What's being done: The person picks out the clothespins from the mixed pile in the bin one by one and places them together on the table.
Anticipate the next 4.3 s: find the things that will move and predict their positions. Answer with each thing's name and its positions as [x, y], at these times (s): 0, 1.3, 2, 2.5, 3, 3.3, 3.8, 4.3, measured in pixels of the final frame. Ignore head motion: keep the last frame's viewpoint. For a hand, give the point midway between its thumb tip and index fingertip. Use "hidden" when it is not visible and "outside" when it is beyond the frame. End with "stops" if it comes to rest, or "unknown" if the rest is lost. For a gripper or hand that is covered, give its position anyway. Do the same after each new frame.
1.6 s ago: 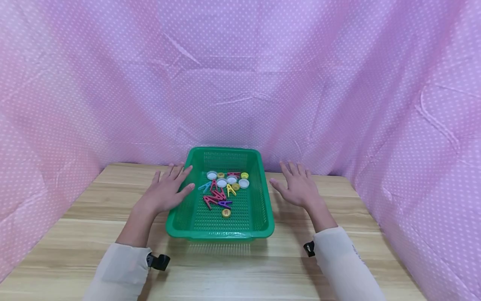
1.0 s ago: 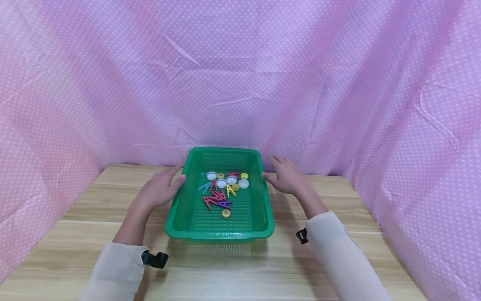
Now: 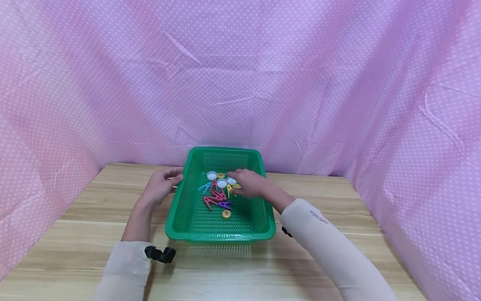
yellow clothespin: [229, 191] [231, 192] [228, 198] [229, 200] [229, 198] [228, 193] [230, 180] [247, 168]
right hand: [225, 184] [223, 196] [228, 206] [226, 206] [227, 202] [225, 196] [228, 182] [246, 171]

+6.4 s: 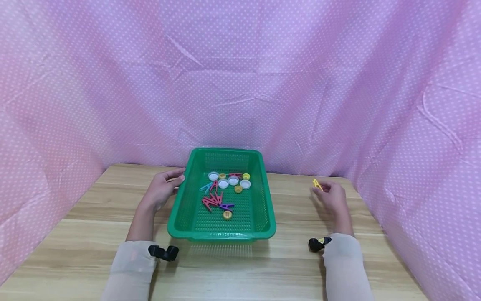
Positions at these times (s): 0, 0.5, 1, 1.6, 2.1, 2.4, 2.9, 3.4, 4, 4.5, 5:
yellow clothespin: [317, 184] [321, 190] [321, 191] stops
right hand: [315, 187] [321, 192] [321, 194] [322, 195] [323, 189] [320, 181] [307, 170] [288, 169] [260, 177] [240, 190] [234, 201]

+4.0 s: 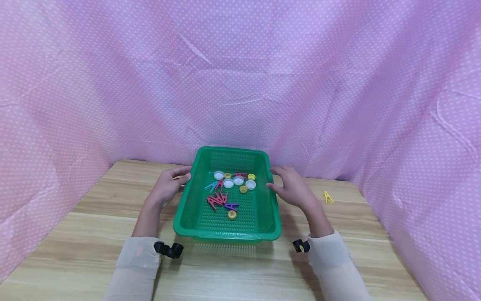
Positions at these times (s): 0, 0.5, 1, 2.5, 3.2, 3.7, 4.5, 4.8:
purple clothespin: [232, 207] [232, 207] [232, 207] [232, 207] [237, 185] [249, 171] [273, 172] [279, 173]
right hand: [267, 178] [246, 191] [239, 201] [230, 213] [233, 190] [247, 175] [268, 175] [276, 176]

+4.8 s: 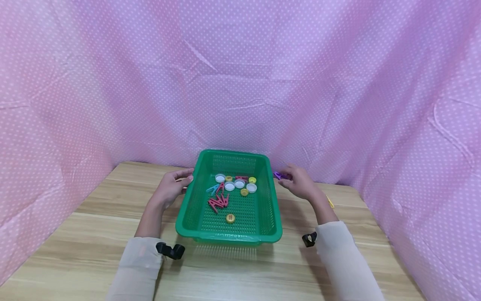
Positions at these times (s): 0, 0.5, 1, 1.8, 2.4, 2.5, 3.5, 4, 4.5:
purple clothespin: [280, 176] [295, 179] [311, 185] [317, 191] [316, 198] stops
right hand: [277, 179] [294, 182] [310, 187] [316, 194] [315, 202] [315, 203] [313, 204] [314, 203] [316, 195]

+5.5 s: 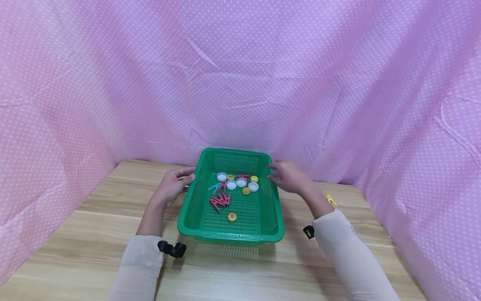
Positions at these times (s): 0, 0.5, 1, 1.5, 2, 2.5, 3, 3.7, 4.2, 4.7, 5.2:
red clothespin: [227, 199] [227, 199] [227, 199] [227, 199] [228, 204] [233, 206] [234, 205] [240, 187] [255, 173] [280, 171] [296, 178]
right hand: [266, 175] [238, 193] [232, 200] [227, 207] [228, 210] [232, 211] [233, 210] [239, 191] [256, 178] [281, 175] [296, 183]

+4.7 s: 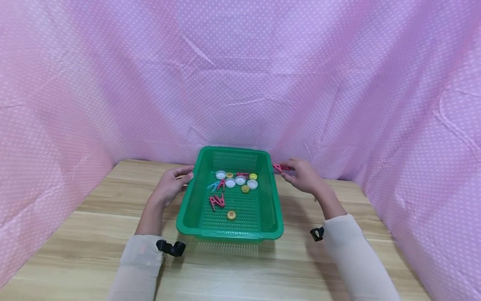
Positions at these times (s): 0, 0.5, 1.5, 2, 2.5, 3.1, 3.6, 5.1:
red clothespin: [279, 168] [294, 175] [307, 190] [306, 191] stops
right hand: [279, 172] [294, 181] [305, 195] [303, 199] [304, 197] [299, 174] [270, 155] [218, 171]

